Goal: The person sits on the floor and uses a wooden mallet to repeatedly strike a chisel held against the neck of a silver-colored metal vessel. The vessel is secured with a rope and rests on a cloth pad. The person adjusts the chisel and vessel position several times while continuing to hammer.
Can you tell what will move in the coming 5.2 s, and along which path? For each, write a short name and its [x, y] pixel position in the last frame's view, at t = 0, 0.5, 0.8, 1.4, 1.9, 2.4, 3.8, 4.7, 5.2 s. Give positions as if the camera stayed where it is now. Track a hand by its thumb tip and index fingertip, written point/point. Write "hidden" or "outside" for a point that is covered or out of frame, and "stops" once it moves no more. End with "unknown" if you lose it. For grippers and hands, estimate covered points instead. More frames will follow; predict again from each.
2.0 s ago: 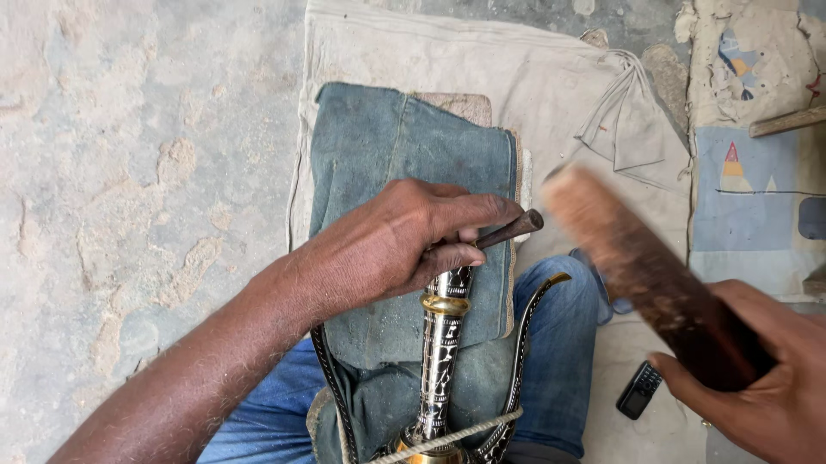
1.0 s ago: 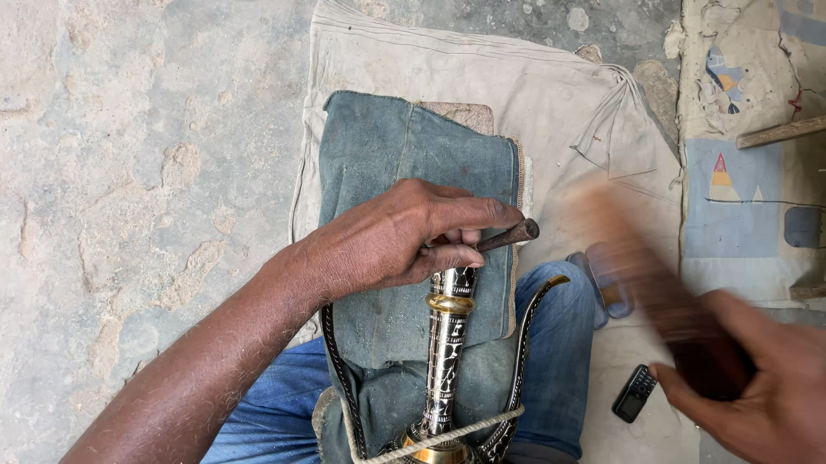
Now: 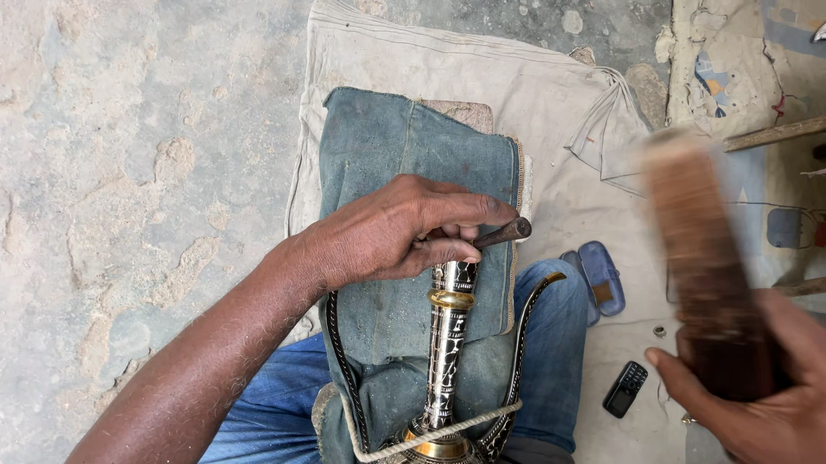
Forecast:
wooden mallet: [703, 264] [612, 295] [641, 274] [651, 305] [741, 217] [746, 206] [747, 204] [697, 246] [800, 260]
dark metal chisel: [501, 235] [468, 230] [461, 231] [470, 246] [578, 243] [620, 240] [599, 236] [607, 244] [564, 243]
left hand: [478, 259]/[518, 211] [450, 255]/[486, 209] [445, 257]/[477, 214] [457, 278]/[478, 235] [570, 278]/[586, 228] [605, 276]/[627, 224] [580, 273]/[596, 226] [591, 276]/[610, 233] [565, 284]/[563, 232]
right hand: [661, 350]/[691, 305] [635, 360]/[653, 323] [616, 345]/[644, 307] [599, 360]/[614, 327] [697, 325]/[716, 286] [730, 295]/[734, 241] [709, 296]/[712, 265] [722, 309]/[727, 251] [739, 292]/[750, 262]

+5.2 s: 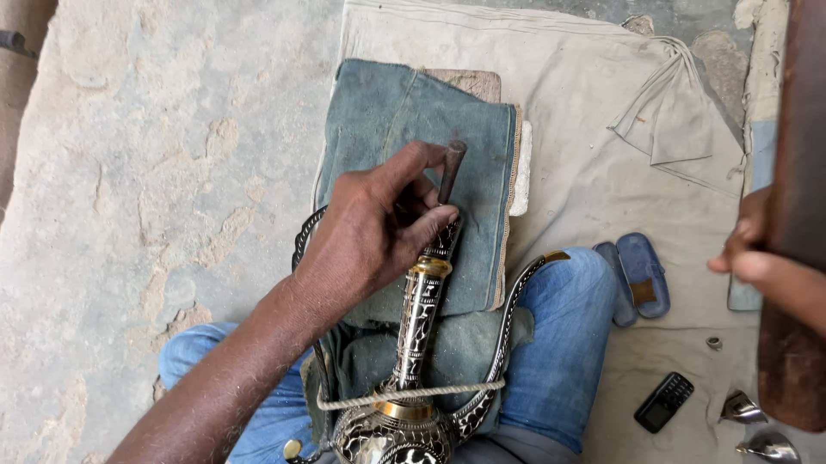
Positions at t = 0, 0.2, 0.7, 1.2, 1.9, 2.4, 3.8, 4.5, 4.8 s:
wooden mallet: [800, 219] [765, 178] [545, 99] [540, 71] [484, 74] [467, 91] [569, 174] [623, 186] [721, 266]
dark metal chisel: [450, 173] [450, 170] [437, 159] [430, 157] [431, 160] [434, 163] [412, 172] [396, 176] [380, 172]
left hand: [453, 216]/[449, 160] [448, 218]/[450, 157] [434, 206]/[438, 146] [423, 202]/[430, 139] [420, 202]/[435, 141] [420, 203]/[435, 148] [404, 208]/[416, 150] [386, 209]/[399, 153] [378, 216]/[378, 165]
right hand: [718, 257]/[742, 223] [677, 254]/[695, 236] [592, 195]/[595, 85] [549, 168]/[542, 71] [530, 162]/[518, 57] [530, 180]/[504, 91] [609, 241]/[604, 187] [619, 284]/[620, 223] [643, 282]/[683, 234]

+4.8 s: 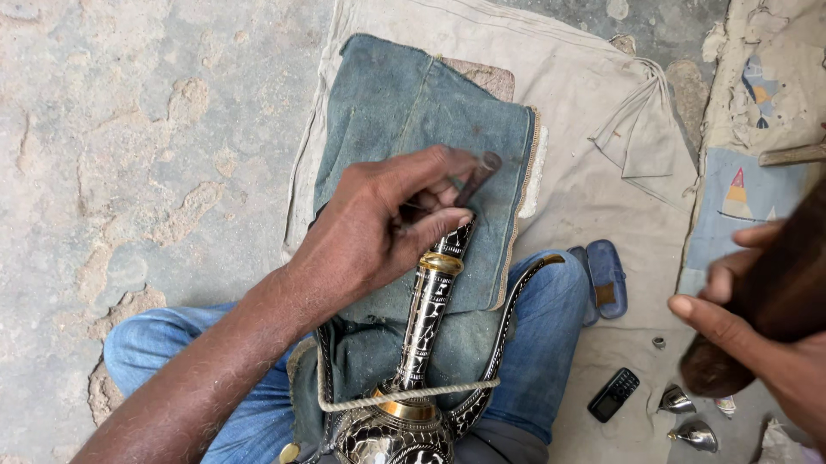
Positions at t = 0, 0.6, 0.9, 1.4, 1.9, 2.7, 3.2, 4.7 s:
wooden mallet: [768, 294] [791, 122] [676, 146] [644, 206] [648, 220] [687, 326] [632, 349] [602, 321]
dark metal chisel: [476, 179] [477, 191] [477, 196] [478, 200] [477, 232] [416, 337] [259, 372] [408, 336]
left hand: [467, 225]/[477, 172] [478, 237]/[479, 181] [472, 241]/[475, 182] [467, 243]/[476, 182] [472, 258]/[487, 206] [405, 377]/[421, 332] [276, 394]/[278, 362] [396, 373]/[415, 317]
right hand: [689, 303]/[730, 261] [730, 227]/[732, 213] [744, 263]/[717, 190] [741, 285]/[704, 222] [728, 312]/[712, 244] [617, 407]/[642, 338] [569, 419]/[592, 353] [637, 408]/[628, 329]

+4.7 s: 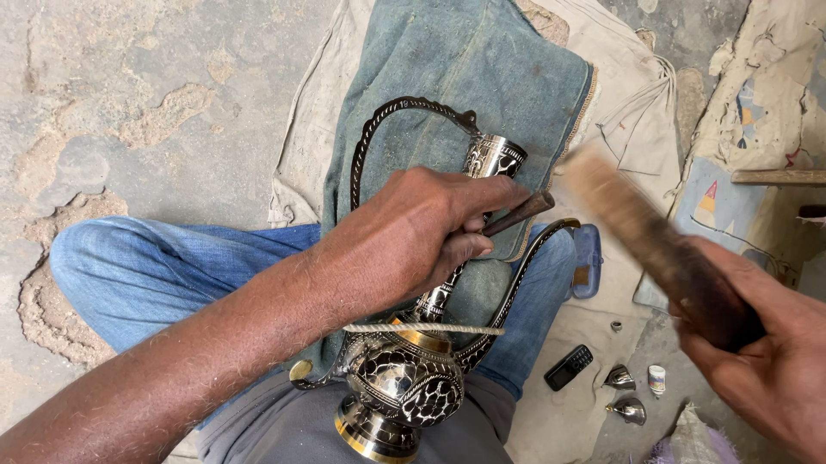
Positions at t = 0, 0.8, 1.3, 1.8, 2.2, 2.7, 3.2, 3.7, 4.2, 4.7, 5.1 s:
wooden mallet: [661, 247] [750, 210] [759, 217] [762, 232] [659, 248] [653, 249] [683, 232] [748, 240] [735, 201] [738, 204] [745, 214]
left hand: [494, 254]/[529, 195] [497, 251]/[531, 199] [491, 251]/[522, 200] [494, 245]/[528, 193] [487, 251]/[515, 197] [481, 256]/[516, 204] [492, 250]/[525, 199] [490, 247]/[513, 197] [487, 256]/[515, 206] [492, 250]/[524, 200] [489, 246]/[507, 201]
right hand: [681, 328]/[690, 254] [680, 283]/[711, 240] [689, 314]/[703, 293] [692, 299]/[692, 291] [681, 299]/[686, 264] [681, 312]/[669, 248] [691, 313]/[718, 261] [688, 279]/[701, 274] [673, 277]/[701, 239] [689, 289]/[708, 276] [679, 288]/[693, 267]

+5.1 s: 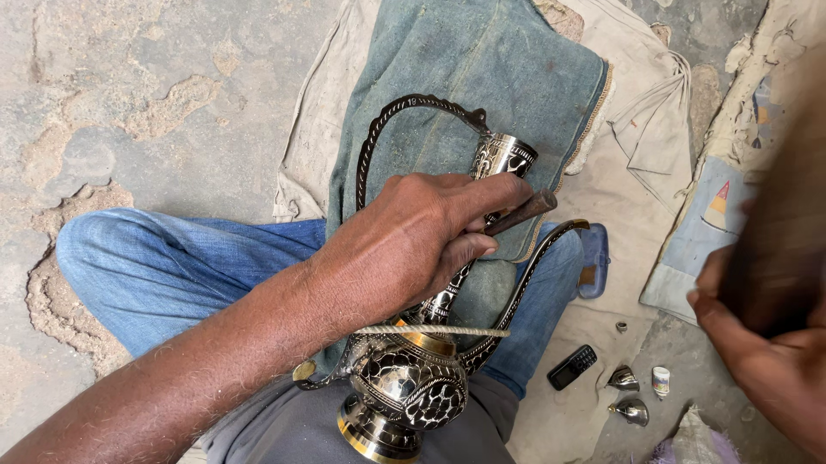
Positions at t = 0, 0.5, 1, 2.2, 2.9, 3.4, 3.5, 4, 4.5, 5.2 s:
wooden mallet: [785, 219] [763, 302] [793, 208] [777, 258] [757, 222] [666, 257] [764, 226] [796, 267] [739, 324] [764, 354]
dark metal chisel: [520, 214] [516, 215] [520, 223] [517, 220] [521, 231] [525, 234] [528, 236] [527, 248] [509, 213] [547, 241]
left hand: [499, 251]/[521, 201] [497, 253]/[517, 202] [500, 259]/[531, 204] [493, 258]/[523, 205] [498, 265]/[532, 216] [504, 272]/[523, 227] [510, 267]/[530, 224] [513, 277]/[524, 239] [495, 254]/[504, 220] [527, 274]/[556, 229]
right hand: [704, 299]/[722, 276] [716, 294]/[783, 233] [715, 292]/[731, 269] [719, 293]/[765, 222] [722, 313]/[751, 283] [727, 326]/[714, 258] [718, 307]/[750, 267] [711, 326]/[749, 287] [716, 334]/[733, 273] [713, 332]/[750, 321]

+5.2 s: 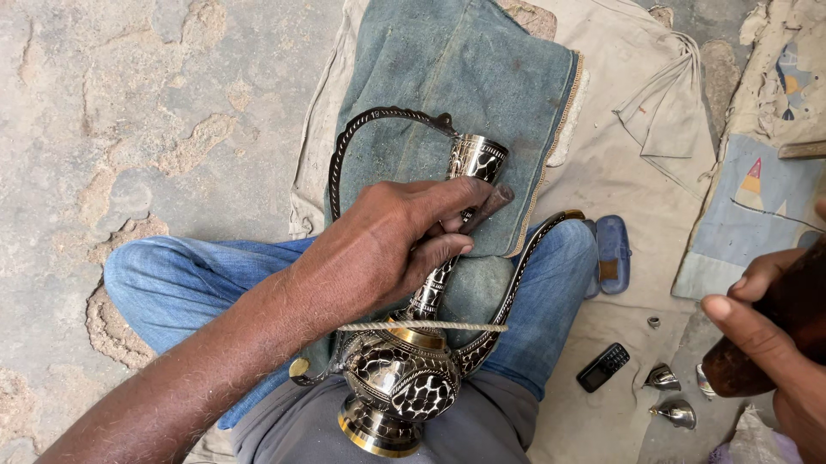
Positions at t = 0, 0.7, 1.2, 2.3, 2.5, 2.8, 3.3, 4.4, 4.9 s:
wooden mallet: [772, 322] [782, 217] [597, 307] [550, 306] [548, 288] [548, 285] [706, 281] [646, 246] [641, 253]
dark metal chisel: [487, 209] [494, 216] [321, 120] [490, 440] [513, 407] [409, 246] [515, 97] [480, 111] [482, 114]
engraved silver and black metal vessel: [426, 300] [426, 300] [426, 300] [476, 282] [472, 255] [456, 297] stops
left hand: [471, 245]/[494, 195] [479, 251]/[502, 200] [350, 164]/[332, 122] outside outside [449, 314]/[436, 296] [490, 138]/[495, 109] [453, 124]/[485, 109] [461, 128]/[497, 116]
right hand: [713, 302]/[754, 286] [695, 278]/[700, 265] [563, 326]/[579, 294] [504, 338]/[516, 307] [503, 310]/[517, 278] [514, 329]/[526, 296] [577, 332]/[624, 270] [569, 308]/[614, 260] [592, 302]/[642, 268]

